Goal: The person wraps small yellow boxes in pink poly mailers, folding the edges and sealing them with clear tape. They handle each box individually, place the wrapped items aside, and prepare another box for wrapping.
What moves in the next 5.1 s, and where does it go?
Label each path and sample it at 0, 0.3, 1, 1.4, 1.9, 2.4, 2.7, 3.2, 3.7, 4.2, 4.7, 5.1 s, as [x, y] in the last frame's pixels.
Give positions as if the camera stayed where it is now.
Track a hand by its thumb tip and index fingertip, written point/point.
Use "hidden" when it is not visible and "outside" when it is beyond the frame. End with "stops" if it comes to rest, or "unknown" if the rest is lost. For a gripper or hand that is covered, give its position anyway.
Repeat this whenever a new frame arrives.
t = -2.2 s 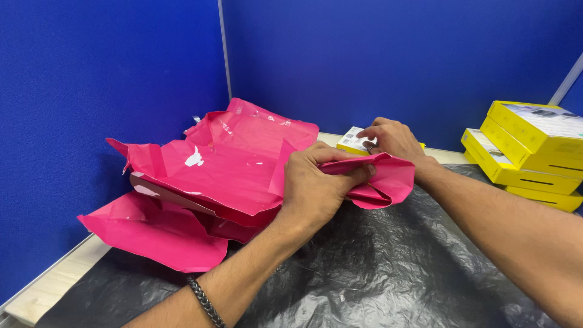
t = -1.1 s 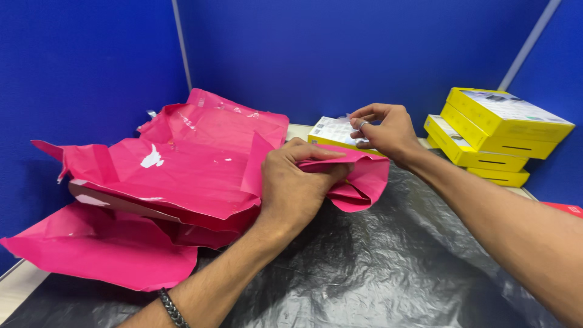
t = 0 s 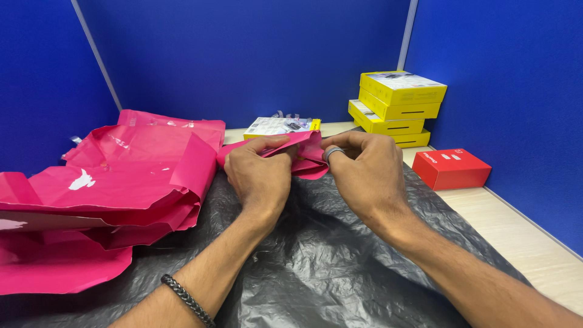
strip of clear tape: hidden hidden [306, 155] [303, 157] [297, 159] [293, 165] [293, 166] [292, 166] hidden hidden hidden hidden
left hand: [288, 150]/[284, 137] [289, 149]/[285, 137] [288, 154]/[286, 139] [286, 156]/[286, 139] [286, 156]/[283, 141] [285, 161]/[285, 141] [284, 161]/[285, 143] [280, 160]/[285, 145] [282, 159]/[286, 145] [296, 168]/[286, 151] [287, 158]/[292, 142] [277, 154]/[282, 141]
right hand: [332, 151]/[324, 148] [327, 152]/[323, 144] [318, 162]/[317, 155] [314, 167]/[312, 158] [317, 169]/[310, 161] [314, 160]/[304, 158] [314, 162]/[303, 162] [306, 164]/[302, 161] [306, 168]/[308, 158] [313, 166]/[328, 151] [313, 157]/[307, 145] [317, 154]/[310, 141]

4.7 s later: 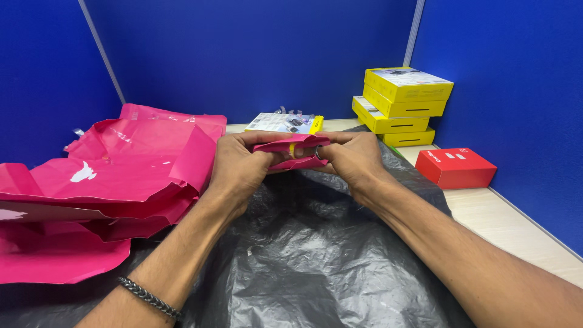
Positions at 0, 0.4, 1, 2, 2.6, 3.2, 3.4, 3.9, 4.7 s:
box wrapped in pink paper: [291, 150] [285, 149] [277, 141] [290, 134] [280, 138] stops
left hand: [288, 153]/[293, 136] [278, 148]/[284, 136] [264, 139]/[271, 128] [281, 130]/[283, 118] [270, 130]/[273, 119] [273, 156]/[276, 113] [278, 147]/[280, 109] [273, 148]/[281, 120] [267, 143]/[276, 127]
right hand: [314, 152]/[309, 140] [318, 150]/[311, 136] [296, 155]/[289, 123] [316, 133]/[305, 126] [309, 136]/[301, 124] [318, 126]/[308, 115] [319, 123]/[310, 112] [322, 128]/[307, 118] [335, 130]/[306, 128]

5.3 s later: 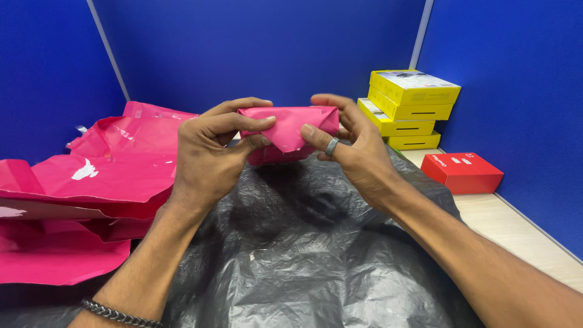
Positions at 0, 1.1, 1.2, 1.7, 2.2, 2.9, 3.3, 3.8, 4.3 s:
box wrapped in pink paper: [288, 133] [292, 133] [293, 134] [290, 142] [293, 138] [282, 194] [283, 205] [283, 203] [274, 212]
left hand: [271, 136]/[273, 123] [270, 128]/[286, 122] [277, 135]/[291, 118] [291, 113]/[271, 74] [311, 100]/[282, 84] [277, 128]/[281, 141] [284, 143]/[280, 135] [269, 141]/[276, 139] [273, 150]/[276, 153]
right hand: [308, 133]/[315, 104] [304, 125]/[312, 113] [306, 123]/[316, 108] [306, 117]/[321, 107] [327, 96]/[325, 93] [311, 143]/[317, 110] [308, 158]/[305, 137] [292, 148]/[281, 135] [292, 166]/[284, 158]

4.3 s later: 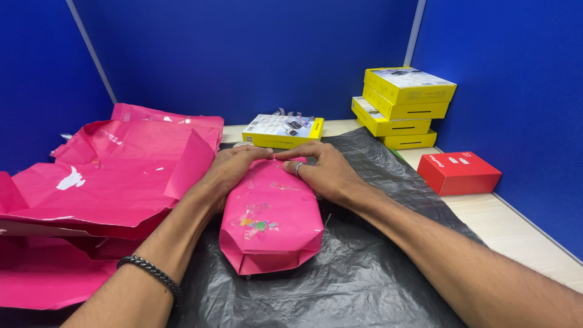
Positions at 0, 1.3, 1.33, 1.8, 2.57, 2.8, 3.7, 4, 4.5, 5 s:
box wrapped in pink paper: [271, 215] [276, 219] [276, 219] [275, 219] [277, 221] [278, 217] [291, 207] [290, 206] [291, 208] [291, 212]
left hand: [270, 151]/[273, 154] [274, 171]/[264, 142] [273, 173]/[264, 145] [273, 177]/[269, 162] [268, 175]/[268, 172] [267, 175]/[271, 167] [273, 170]/[267, 163] stops
right hand: [290, 168]/[281, 159] [278, 178]/[281, 163] [279, 178]/[282, 164] [279, 180]/[281, 162] [289, 161]/[284, 163] [299, 139]/[296, 137] [284, 116]/[289, 113] [281, 115]/[288, 112] [277, 112]/[282, 113] [290, 104]/[289, 105]

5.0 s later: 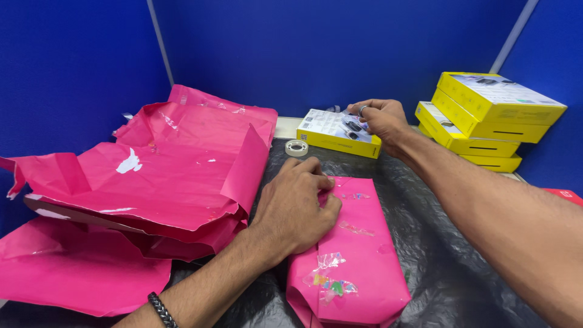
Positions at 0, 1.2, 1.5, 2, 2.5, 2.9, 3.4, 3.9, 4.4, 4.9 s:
box wrapped in pink paper: [347, 251] [333, 255] [332, 256] [331, 257] [329, 255] stops
strip of clear tape: [347, 110] [338, 190] [336, 191] [335, 191] [335, 193] [337, 192] stops
left hand: [333, 198]/[326, 187] [327, 193]/[322, 195] [326, 193]/[321, 196] [326, 196]/[320, 195] [329, 203]/[322, 194] [327, 209]/[328, 201] [327, 208]/[330, 197] [327, 211]/[329, 200] stops
right hand: [352, 111]/[350, 112] [349, 181]/[342, 183] [346, 182]/[340, 183] [341, 187]/[344, 188] [341, 190]/[361, 164] [342, 187]/[341, 177] [348, 184]/[340, 183] [347, 183]/[340, 184] [342, 186]/[340, 186] [349, 182]/[340, 185]

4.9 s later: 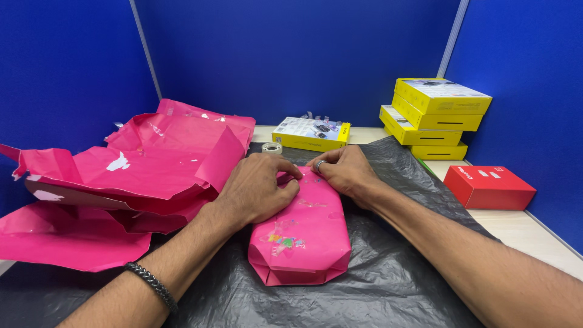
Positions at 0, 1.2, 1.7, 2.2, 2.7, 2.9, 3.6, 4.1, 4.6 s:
box wrapped in pink paper: [300, 225] [299, 224] [301, 229] [329, 209] [298, 207] [300, 197] [306, 190] [300, 194] [299, 195]
left hand: [295, 184]/[295, 177] [291, 181]/[295, 175] [283, 177]/[276, 157] [276, 159]/[279, 160] [277, 166]/[273, 147] [279, 158]/[272, 139] [280, 239]/[299, 147] [285, 200]/[291, 159] [310, 201]/[303, 169]
right hand: [317, 165]/[310, 170] [323, 153]/[312, 162] [327, 162]/[348, 186] [336, 155]/[332, 166] [343, 151]/[336, 169] [351, 152]/[336, 164] [350, 147]/[354, 175] [332, 159]/[331, 175] [368, 149]/[365, 153]

